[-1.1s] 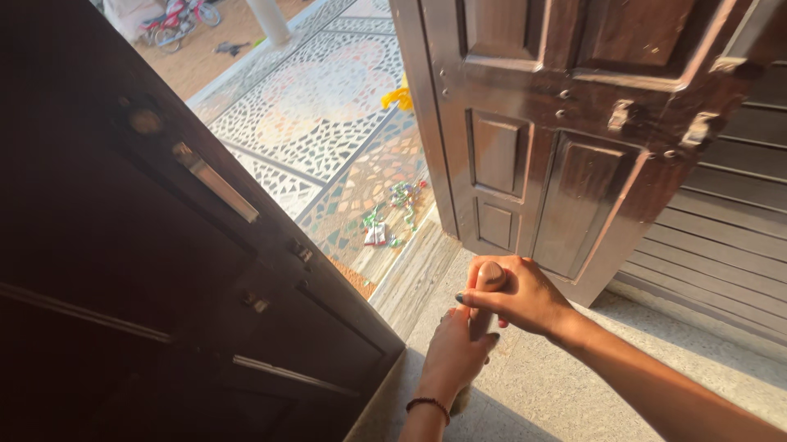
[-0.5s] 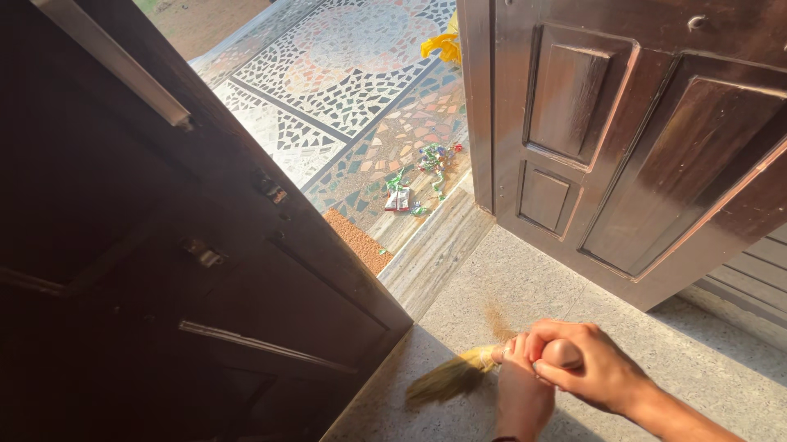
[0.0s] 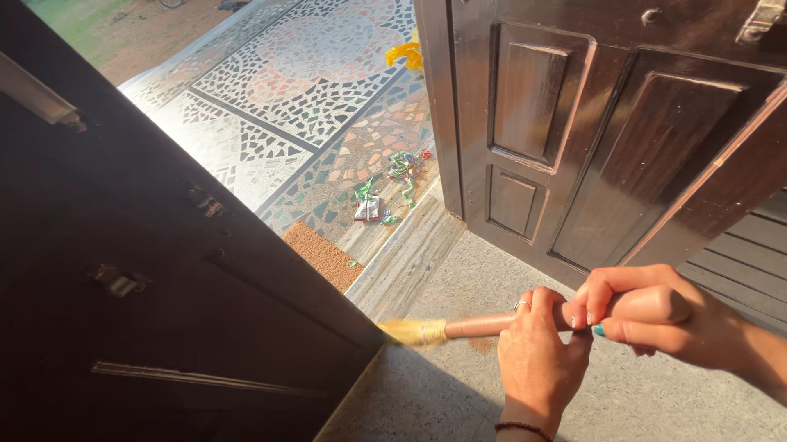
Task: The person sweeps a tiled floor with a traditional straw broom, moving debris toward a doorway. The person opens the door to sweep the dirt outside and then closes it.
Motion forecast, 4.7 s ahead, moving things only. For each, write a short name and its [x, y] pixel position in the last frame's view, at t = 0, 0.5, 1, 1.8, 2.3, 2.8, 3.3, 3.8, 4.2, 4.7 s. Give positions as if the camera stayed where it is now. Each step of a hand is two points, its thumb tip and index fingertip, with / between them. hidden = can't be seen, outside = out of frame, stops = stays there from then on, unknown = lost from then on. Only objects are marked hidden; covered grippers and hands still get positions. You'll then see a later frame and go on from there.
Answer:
straw broom with brown handle: [492, 325] [510, 326] [565, 357] [562, 210] [626, 266] [468, 252] [535, 214] [413, 176] [456, 167] [449, 142]
left hand: [582, 328]/[560, 311] [583, 341]/[580, 323] [678, 323]/[659, 304] [672, 241]/[667, 217] [697, 310]/[700, 303] [516, 280]/[521, 276] [548, 276]/[571, 257] [451, 217]/[456, 192] [451, 224]/[465, 198] [460, 191]/[472, 170]
right hand: [609, 330]/[605, 323] [610, 356]/[603, 344] [709, 307]/[707, 301] [715, 224]/[699, 225] [705, 271]/[719, 283] [522, 259]/[528, 268] [576, 266]/[577, 271] [460, 195]/[462, 200] [454, 203]/[464, 205] [475, 191]/[472, 195]

